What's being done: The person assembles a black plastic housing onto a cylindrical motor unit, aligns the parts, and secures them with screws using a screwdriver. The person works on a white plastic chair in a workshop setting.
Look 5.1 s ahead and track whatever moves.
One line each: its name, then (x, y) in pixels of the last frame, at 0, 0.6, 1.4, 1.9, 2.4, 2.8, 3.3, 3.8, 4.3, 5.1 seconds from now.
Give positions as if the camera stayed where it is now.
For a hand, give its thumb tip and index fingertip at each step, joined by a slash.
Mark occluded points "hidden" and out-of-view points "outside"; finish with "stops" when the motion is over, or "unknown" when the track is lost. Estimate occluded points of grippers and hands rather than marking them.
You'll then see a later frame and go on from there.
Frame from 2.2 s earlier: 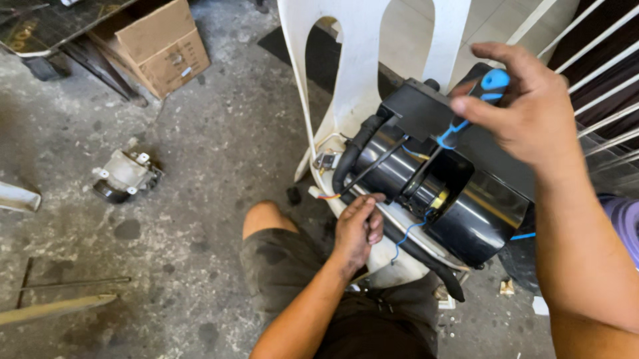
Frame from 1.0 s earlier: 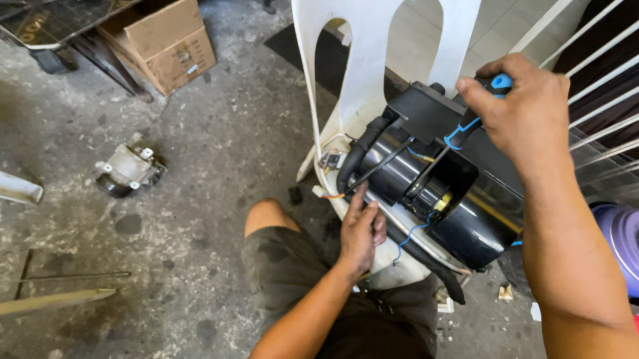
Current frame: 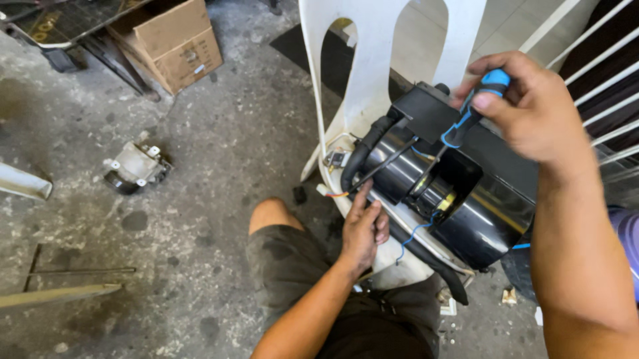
blue and black handled screwdriver: (455, 134) (458, 141) (450, 138) (457, 151) (455, 142) (459, 142) (450, 147) (454, 154) (458, 154) (454, 158)
left hand: (378, 204)/(371, 181) (379, 204)/(375, 182) (376, 203)/(378, 184) (379, 204)/(382, 186) stops
right hand: (470, 96)/(485, 75) (474, 104)/(487, 93) (502, 62)/(481, 55) (499, 71)/(503, 53) (496, 65)/(483, 64) (508, 64)/(486, 70) (496, 61)/(471, 85) (515, 104)/(485, 122) (512, 91)/(495, 113) (498, 102)/(486, 121)

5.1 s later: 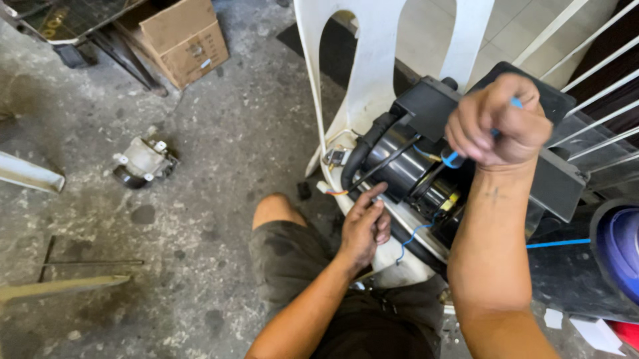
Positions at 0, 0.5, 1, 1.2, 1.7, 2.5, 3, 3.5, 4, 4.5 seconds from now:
blue and black handled screwdriver: (454, 158) (448, 150) (452, 145) (454, 143) (542, 227) (562, 303) (586, 310) (619, 313) (572, 267) (549, 164)
left hand: (379, 204)/(385, 187) (377, 203)/(383, 188) (376, 203)/(384, 190) (378, 210)/(382, 195) (366, 215)/(375, 213) (424, 230)/(442, 238) (430, 227)/(450, 237) (459, 220)/(481, 220) (499, 214)/(527, 219) (350, 218)/(363, 222)
right hand: (500, 99)/(488, 119) (490, 83)/(472, 95) (483, 75)/(478, 87) (493, 60)/(493, 80) outside/(608, 249) outside outside outside outside/(634, 304) outside/(610, 161)

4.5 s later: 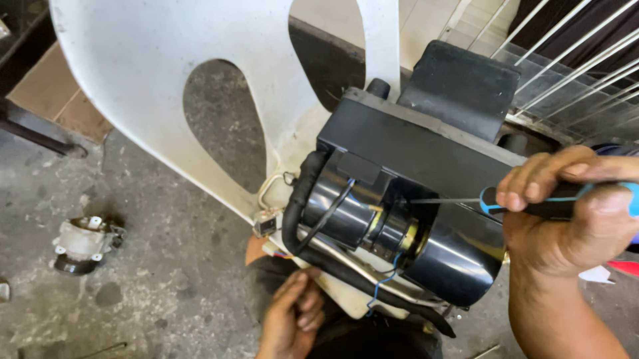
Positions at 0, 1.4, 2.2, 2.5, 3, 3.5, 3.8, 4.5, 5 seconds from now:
blue and black handled screwdriver: (494, 201) (443, 167) (442, 156) (435, 155) (441, 149) (428, 149) (421, 157) (433, 159) (443, 139)
left hand: (301, 277)/(317, 274) (301, 279)/(312, 265) (342, 233)/(356, 229) (390, 114)/(401, 113) (412, 121)/(418, 113) (432, 172)/(411, 154) (435, 180)/(420, 159) (435, 185)/(420, 175) (435, 184)/(422, 173)
right hand: (609, 206)/(566, 188) (451, 159)/(452, 93) (437, 126)/(450, 103) (419, 126)/(436, 94) (427, 110)/(453, 81) (428, 121)/(438, 82) (418, 140)/(444, 101) (427, 141)/(431, 106) (423, 118)/(449, 93)

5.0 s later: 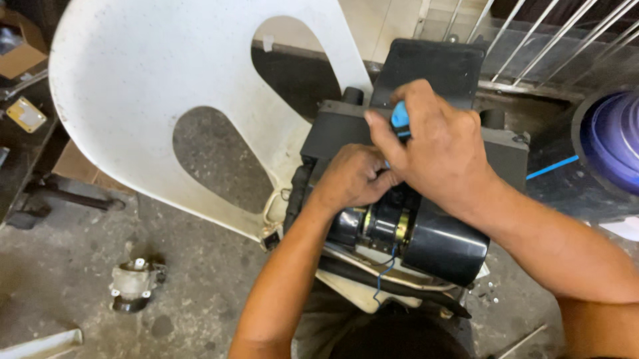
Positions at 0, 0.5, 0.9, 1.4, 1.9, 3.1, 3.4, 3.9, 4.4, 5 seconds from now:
blue and black handled screwdriver: (398, 135) (390, 158) (384, 139) (386, 151) (379, 151) (392, 151) (391, 157) (393, 157) (390, 156) (387, 154)
left hand: (406, 176)/(395, 168) (404, 173)/(384, 173) (398, 170)/(389, 161) (402, 169)/(390, 166) (398, 166)/(383, 168) (403, 169)/(385, 170) (400, 175)/(390, 171) (400, 174)/(390, 164) (397, 173)/(386, 170) (397, 173)/(382, 173)
right hand: (366, 122)/(386, 94) (371, 144)/(387, 107) (354, 118)/(356, 101) (340, 102)/(328, 90) (349, 85)/(348, 85) (362, 83)/(351, 87) (356, 95)/(343, 104) (344, 107)/(337, 116) (348, 85)/(343, 92) (359, 90)/(349, 93)

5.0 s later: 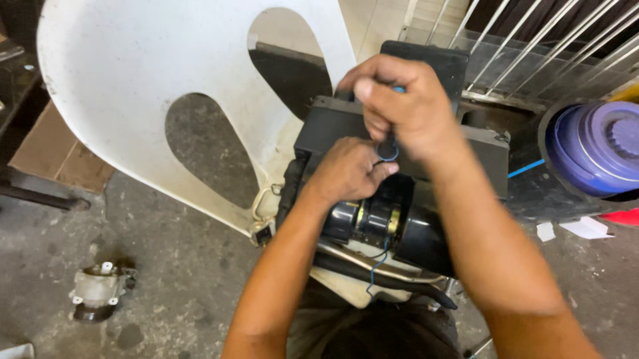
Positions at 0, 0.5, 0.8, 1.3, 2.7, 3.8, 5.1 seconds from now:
blue and black handled screwdriver: (387, 149) (384, 152) (385, 151) (386, 149) (381, 151) (460, 277) (499, 256)
left hand: (394, 169)/(379, 169) (394, 169)/(379, 166) (392, 170)/(382, 163) (394, 167)/(381, 163) (391, 169)/(375, 163) (336, 253)/(344, 244) (372, 264)/(364, 247)
right hand: (367, 82)/(356, 86) (364, 82)/(351, 83) (349, 97)/(333, 96) (352, 80)/(336, 82) (355, 81)/(345, 73) (625, 293)/(583, 279) unknown

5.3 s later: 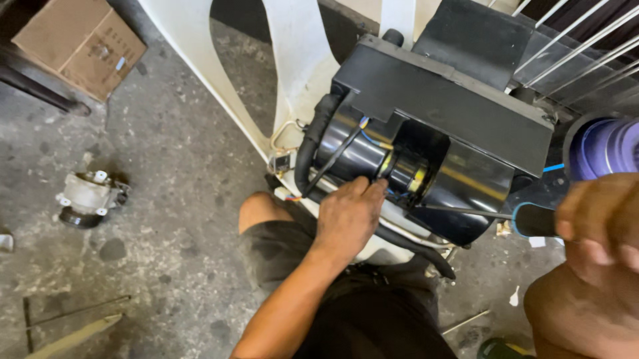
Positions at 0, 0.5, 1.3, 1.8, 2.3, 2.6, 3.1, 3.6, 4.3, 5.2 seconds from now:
blue and black handled screwdriver: (523, 219) (484, 205) (443, 181) (447, 170) (456, 167) (465, 162) (448, 174) (448, 167) (443, 159) (427, 121)
left hand: (382, 197)/(382, 184) (380, 195)/(383, 181) (374, 177)/(387, 169) (401, 174)/(411, 164) (445, 189)/(439, 182) (442, 188)/(438, 180) (442, 199)/(441, 182) (448, 190)/(428, 179) (434, 181)/(417, 180) (420, 182)/(426, 183)
right hand: outside/(636, 261) (604, 209)/(570, 177) (465, 184)/(461, 144) (449, 180)/(456, 98) (483, 172)/(484, 97) (471, 146)/(495, 87) (466, 178)/(468, 119) (447, 148)/(483, 115) (424, 144)/(433, 88) (469, 152)/(509, 97)

